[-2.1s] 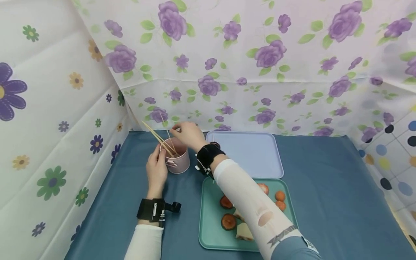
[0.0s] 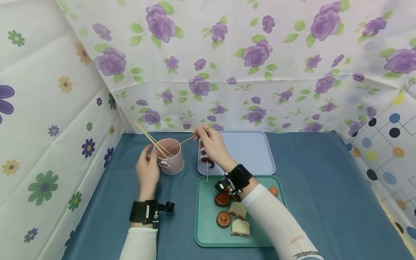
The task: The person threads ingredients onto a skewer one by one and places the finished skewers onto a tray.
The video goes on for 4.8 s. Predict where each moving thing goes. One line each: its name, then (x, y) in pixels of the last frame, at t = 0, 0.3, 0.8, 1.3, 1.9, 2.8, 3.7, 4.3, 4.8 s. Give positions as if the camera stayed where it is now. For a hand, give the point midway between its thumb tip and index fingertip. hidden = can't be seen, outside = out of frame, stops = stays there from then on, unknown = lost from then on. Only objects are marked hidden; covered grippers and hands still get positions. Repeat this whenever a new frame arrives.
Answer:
bamboo skewer: (188, 139) (200, 145) (219, 163) (223, 164) (219, 159) (215, 157) (215, 157) (222, 163) (227, 165)
brown mushroom cap: (224, 219) (224, 219) (224, 219) (224, 219) (224, 219) (224, 218) (228, 193) (266, 155) (257, 156)
left hand: (151, 146) (154, 144) (197, 160) (200, 172) (196, 169) (194, 168) (192, 168) (197, 172) (200, 177)
right hand: (194, 131) (210, 137) (221, 158) (224, 159) (220, 195) (221, 219) (221, 189) (264, 145) (256, 149)

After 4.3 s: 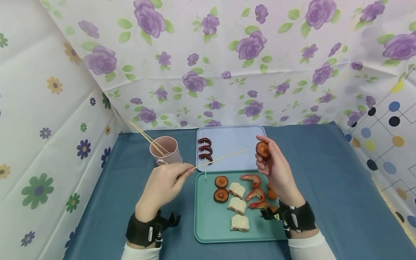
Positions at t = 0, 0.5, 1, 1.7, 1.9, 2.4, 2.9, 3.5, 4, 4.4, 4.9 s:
bamboo skewer: (218, 160) (223, 162) (223, 162) (226, 161) (229, 160) (236, 161) (239, 159) (240, 159) (224, 154) (211, 141) (211, 141)
brown mushroom cap: (263, 149) (254, 151) (251, 151) (244, 154) (245, 153) (225, 168) (221, 169) (220, 171) (210, 162) (195, 154) (194, 154)
left hand: (193, 170) (196, 174) (195, 176) (198, 177) (202, 177) (209, 180) (210, 179) (210, 179) (200, 172) (188, 163) (186, 163)
right hand: (260, 140) (252, 144) (250, 145) (245, 150) (245, 149) (226, 163) (221, 165) (220, 166) (222, 164) (226, 167) (217, 190)

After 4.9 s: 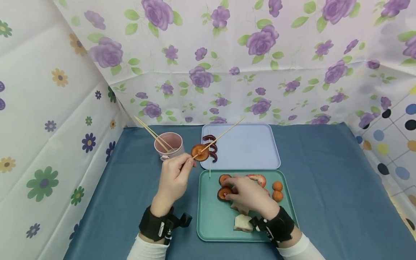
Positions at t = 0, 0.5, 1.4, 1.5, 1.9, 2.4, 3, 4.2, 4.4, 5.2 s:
bamboo skewer: (217, 139) (217, 140) (217, 140) (217, 140) (217, 140) (217, 142) (234, 160) stops
brown mushroom cap: (200, 152) (200, 153) (199, 153) (199, 153) (199, 153) (200, 154) (212, 166) stops
brown mushroom cap: (225, 194) (225, 194) (225, 200) (225, 199) (225, 191) (244, 164) (268, 149) (266, 149) (262, 150) (257, 149)
left hand: (192, 161) (192, 161) (190, 162) (190, 162) (190, 162) (191, 163) (199, 173) (197, 175) stops
right hand: (221, 189) (221, 191) (220, 196) (221, 195) (223, 186) (240, 157) (265, 143) (265, 143) (260, 144) (256, 146)

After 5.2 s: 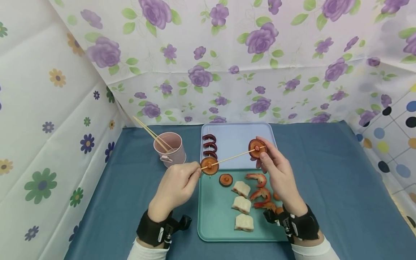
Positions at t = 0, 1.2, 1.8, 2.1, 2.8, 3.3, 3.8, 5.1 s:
brown mushroom cap: (257, 148) (233, 161) (230, 160) (225, 158) (225, 157) (226, 159) stops
brown mushroom cap: (226, 180) (226, 180) (226, 180) (226, 180) (225, 181) (226, 187) (227, 189) (275, 149)
right hand: (256, 146) (233, 159) (232, 158) (226, 171) (221, 184) (222, 183) (223, 187) (270, 141)

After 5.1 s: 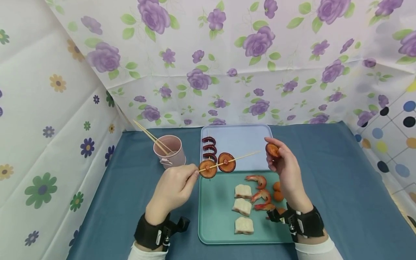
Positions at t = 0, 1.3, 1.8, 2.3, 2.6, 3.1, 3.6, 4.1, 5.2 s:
bamboo skewer: (228, 161) (233, 162) (234, 162) (232, 161) (221, 150) (222, 144) (226, 150) stops
brown mushroom cap: (208, 169) (211, 170) (212, 170) (211, 169) (207, 160) (217, 151) (224, 156) stops
brown mushroom cap: (226, 162) (230, 164) (231, 164) (229, 163) (222, 150) (223, 140) (226, 146) stops
brown mushroom cap: (273, 150) (264, 153) (253, 156) (251, 156) (241, 139) (229, 128) (227, 137) (223, 136) (222, 136)
left hand: (194, 176) (197, 177) (198, 177) (197, 176) (196, 168) (212, 159) (222, 162) (226, 164) (224, 170)
right hand: (269, 142) (262, 147) (251, 151) (253, 148) (263, 141) (265, 140) (263, 141) (261, 143) (254, 146)

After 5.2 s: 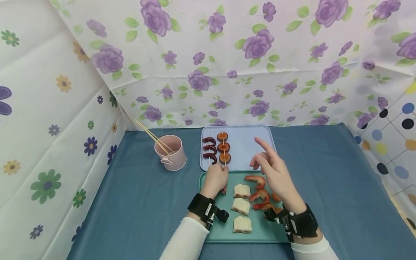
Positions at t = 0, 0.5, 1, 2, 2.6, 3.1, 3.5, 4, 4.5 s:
bamboo skewer: (224, 151) (224, 151) (224, 151) (217, 145) stops
bamboo skewer: (155, 137) (155, 137) (155, 137) (155, 137) (155, 137) (155, 137) (152, 134) (159, 129) (179, 134)
left hand: (224, 170) (224, 170) (225, 171) (157, 151) (155, 144) stops
right hand: (253, 146) (252, 146) (250, 147) (207, 146) (175, 135) (157, 133) (153, 136) (159, 133) (177, 129)

